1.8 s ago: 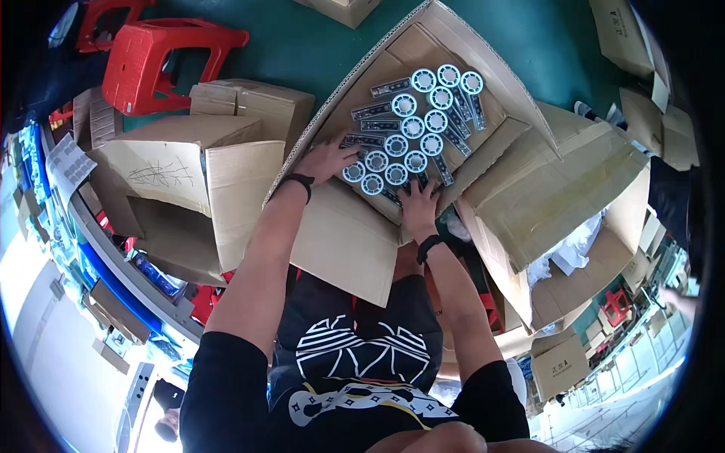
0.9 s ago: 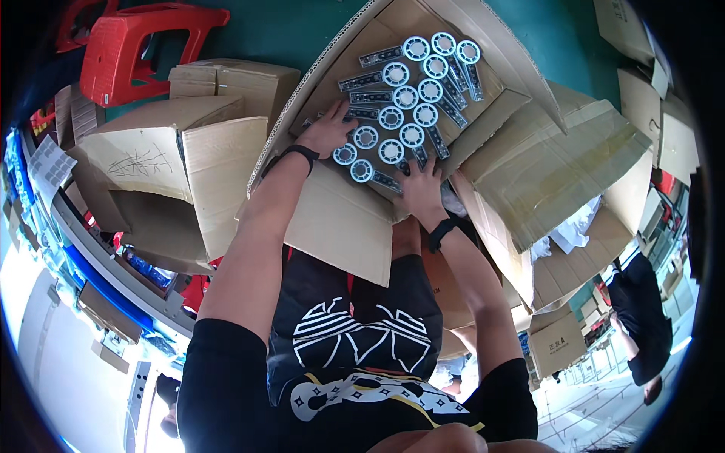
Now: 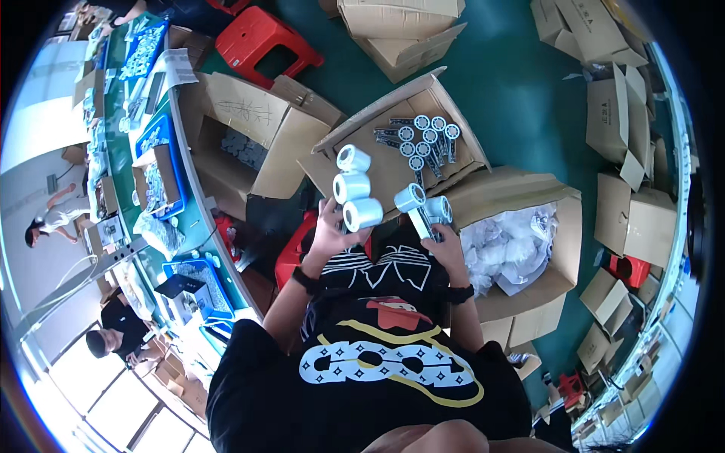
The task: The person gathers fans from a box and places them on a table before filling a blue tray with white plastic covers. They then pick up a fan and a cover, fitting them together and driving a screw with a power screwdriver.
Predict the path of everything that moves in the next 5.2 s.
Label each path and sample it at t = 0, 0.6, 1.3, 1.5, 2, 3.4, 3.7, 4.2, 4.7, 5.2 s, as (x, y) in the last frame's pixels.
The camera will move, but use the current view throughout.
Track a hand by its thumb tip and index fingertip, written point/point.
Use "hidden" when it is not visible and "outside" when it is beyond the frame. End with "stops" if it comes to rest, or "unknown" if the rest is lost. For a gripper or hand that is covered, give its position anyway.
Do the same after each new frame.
bunch of light blue handheld fans: (353, 190) (263, 322) (331, 353) (342, 364) (339, 397) (292, 401) (293, 398) (293, 398) hidden hidden
bunch of light blue handheld fans: (423, 210) (387, 218) (333, 247) (347, 254) (311, 319) (262, 387) (267, 382) (267, 382) hidden hidden
left hand: (366, 235)/(363, 215) (285, 362)/(271, 348) (352, 383)/(338, 378) (360, 393)/(347, 391) (345, 420)/(338, 421) (279, 415)/(283, 417) (280, 414)/(281, 417) (309, 377)/(303, 376) (365, 209)/(366, 200) (375, 151)/(383, 136)
right hand: (426, 241)/(432, 229) (402, 263)/(401, 252) (355, 288)/(354, 278) (368, 294)/(368, 290) (326, 365)/(322, 357) (273, 417)/(265, 413) (278, 415)/(270, 414) (310, 317)/(309, 314) (401, 192)/(406, 172) (406, 169)/(408, 153)

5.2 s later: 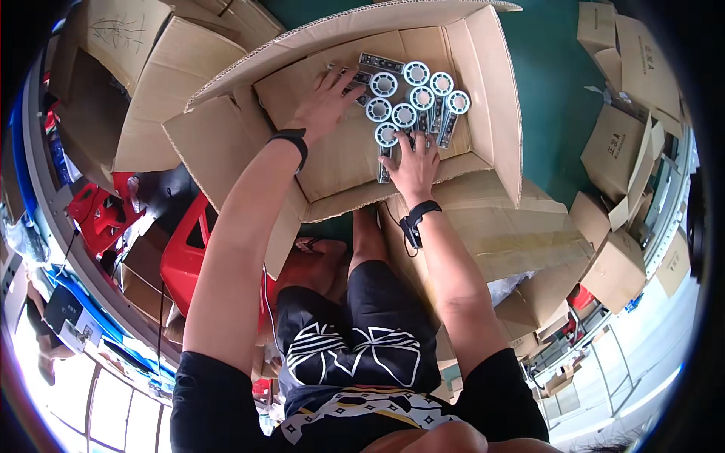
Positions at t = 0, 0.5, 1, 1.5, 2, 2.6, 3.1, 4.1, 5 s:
bunch of light blue handheld fans: (382, 86) (383, 82) (386, 85) (379, 79) (373, 87) (305, 110) (208, 367) (238, 437) (232, 415)
bunch of light blue handheld fans: (406, 122) (402, 123) (403, 122) (403, 119) (398, 128) (386, 156) (373, 250) outside outside
left hand: (337, 115)/(361, 90) (345, 96)/(375, 76) (344, 99)/(380, 87) (332, 97)/(372, 85) (336, 111)/(361, 98) (295, 191)/(292, 143) outside/(191, 433) outside (225, 444)/(222, 438)
right hand: (384, 160)/(399, 133) (383, 158)/(397, 132) (377, 155)/(391, 132) (383, 150)/(395, 130) (381, 153)/(390, 138) (371, 182)/(375, 177) (355, 301)/(354, 275) outside outside

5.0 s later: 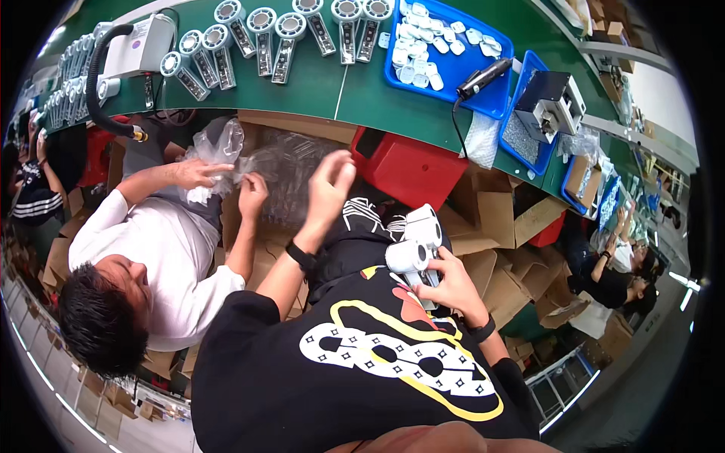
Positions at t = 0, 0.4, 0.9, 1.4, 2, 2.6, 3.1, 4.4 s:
bunch of light blue handheld fans: (417, 248) (403, 213) (360, 131) (346, 103) (350, 70) stops
left hand: (351, 168)/(349, 155) (385, 170)/(400, 162) (305, 87)/(334, 79) (302, 131)/(297, 117) (311, 84)/(290, 72) (309, 76)/(284, 71) (374, 162)/(372, 156) (484, 195)/(472, 189)
right hand: (418, 290)/(419, 268) (405, 267)/(401, 241) (348, 183)/(352, 161) (318, 149)/(329, 134) (312, 109)/(326, 92) (342, 112)/(335, 85) (456, 216)/(460, 206) (478, 179)/(476, 165)

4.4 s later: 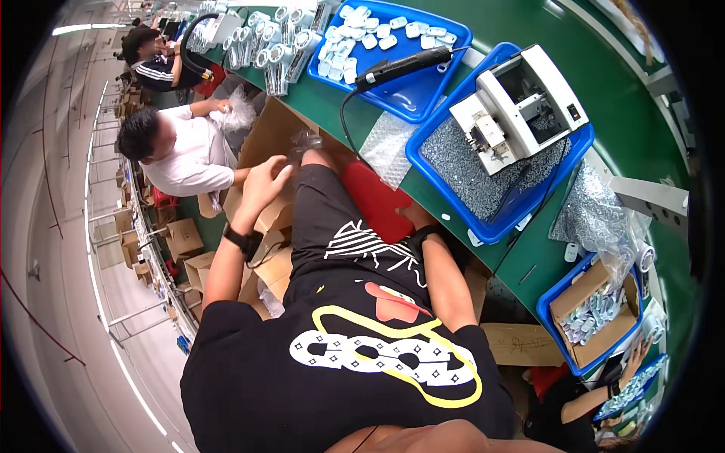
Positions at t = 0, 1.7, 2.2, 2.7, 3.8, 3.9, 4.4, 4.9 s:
cardboard box with a scribbled flap: (510, 334) (510, 334) (510, 334) (499, 296) (467, 357) (469, 362) (460, 368) (456, 376)
left hand: (289, 167)/(284, 157) (295, 149)/(301, 149) (351, 218)/(368, 225) (443, 296)/(456, 285) (462, 354)/(471, 346) (455, 358)/(465, 351) (459, 376)/(473, 372) (448, 375)/(471, 381)
right hand: (394, 204)/(409, 192) (417, 210)/(441, 212) (423, 245)/(440, 248) (484, 327)/(497, 346) (419, 422)/(424, 422) (430, 414)/(434, 414) (421, 420)/(425, 423) (427, 424)/(431, 426)

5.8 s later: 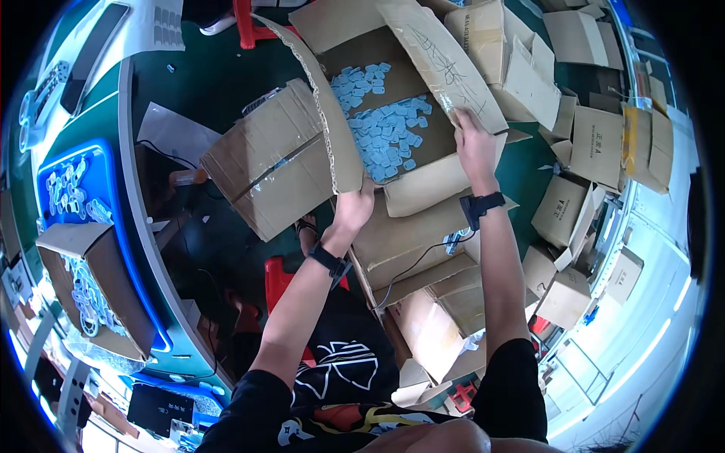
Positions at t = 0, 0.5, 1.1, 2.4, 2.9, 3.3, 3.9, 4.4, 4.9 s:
cardboard box with a scribbled flap: (385, 113) (387, 98) (504, 153) (546, 58) stops
taped cardboard box full of covers: (275, 162) (275, 162) hidden (274, 156) (294, 151) (288, 173) (301, 155) (273, 163) (281, 167)
left hand: (363, 181)/(360, 159) (361, 156)/(350, 125) (497, 382)/(505, 376) (325, 237)/(321, 229) (243, 241)/(243, 235) (232, 248)/(231, 243) (273, 183)/(266, 171) (249, 181)/(242, 167) (264, 188)/(262, 176)
right hand: (457, 125)/(454, 106) (468, 104)/(478, 90) (651, 282)/(648, 274) (506, 209)/(508, 196) (270, 183)/(261, 173) (286, 246)/(289, 246) (294, 165)/(299, 164) (239, 95)/(243, 97) (246, 142)/(245, 121)

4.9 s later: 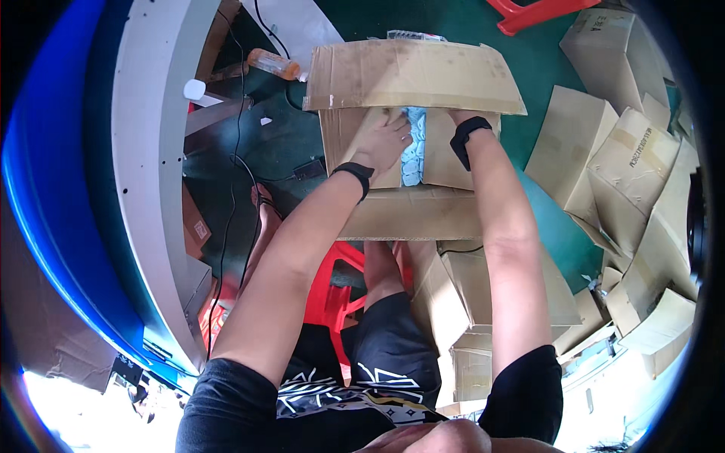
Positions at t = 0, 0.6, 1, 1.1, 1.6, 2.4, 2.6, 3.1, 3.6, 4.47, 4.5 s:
taped cardboard box full of covers: (408, 130) (423, 136) (422, 145) (414, 145) (419, 139) (442, 159) stops
blue tray of white covers: hidden hidden hidden hidden hidden hidden (151, 399) (151, 399) (142, 394) (124, 414) (124, 415)
black power screwdriver: hidden hidden hidden hidden hidden hidden (145, 394) (145, 394) (141, 389) (137, 426) (141, 422)
left hand: (400, 148)/(408, 132) (309, 172)/(320, 140) (312, 162)/(309, 127) (323, 164)/(315, 128) (307, 133)/(279, 97) (301, 192)/(277, 162) (286, 407)/(274, 379) outside (174, 420)/(176, 414) (152, 435)/(150, 428) (153, 436)/(151, 430)
right hand: (427, 80)/(439, 55) (559, 97)/(569, 71) (554, 112)/(575, 87) (548, 123)/(573, 102) (488, 63)/(483, 69) (479, 172)/(470, 174) outside/(407, 449) unknown

